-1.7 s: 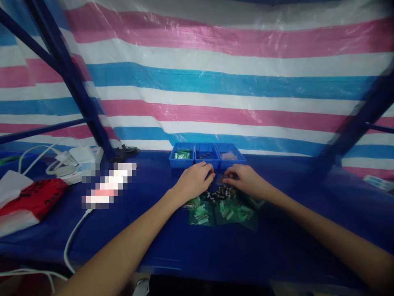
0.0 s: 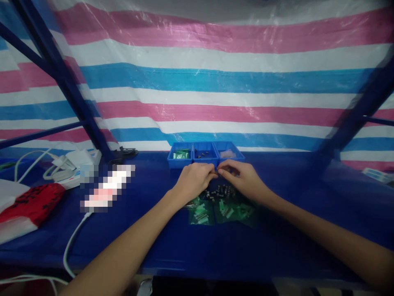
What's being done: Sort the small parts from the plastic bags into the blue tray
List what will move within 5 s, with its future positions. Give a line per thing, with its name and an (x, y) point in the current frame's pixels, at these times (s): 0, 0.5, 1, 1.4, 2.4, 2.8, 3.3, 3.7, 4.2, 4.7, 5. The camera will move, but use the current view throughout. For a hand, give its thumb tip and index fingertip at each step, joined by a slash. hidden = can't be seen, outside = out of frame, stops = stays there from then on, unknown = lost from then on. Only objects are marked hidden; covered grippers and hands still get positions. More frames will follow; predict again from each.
small clear plastic bag: (217, 172) (218, 168) (220, 169) (218, 170) (226, 155) (225, 155) (228, 154) stops
small clear plastic bag: hidden hidden hidden hidden hidden hidden (215, 182) (216, 177) (219, 172) stops
left hand: (216, 175)/(212, 177) (216, 173)/(218, 165) (217, 171)/(219, 168) (214, 167)/(216, 162) (213, 168)/(216, 165) (208, 170)/(212, 170) (211, 181)/(210, 181) (213, 176)/(214, 177) (218, 168)/(219, 170) (220, 173)/(220, 173) (219, 170)/(219, 174)
right hand: (220, 171)/(217, 172) (223, 167)/(221, 169) (222, 167)/(222, 167) (219, 170)/(220, 177) (229, 160)/(227, 153) (229, 163)/(224, 159) (218, 182)/(217, 184) (219, 179)/(216, 180) (220, 172)/(219, 175) (221, 168)/(222, 174) (223, 169)/(221, 171)

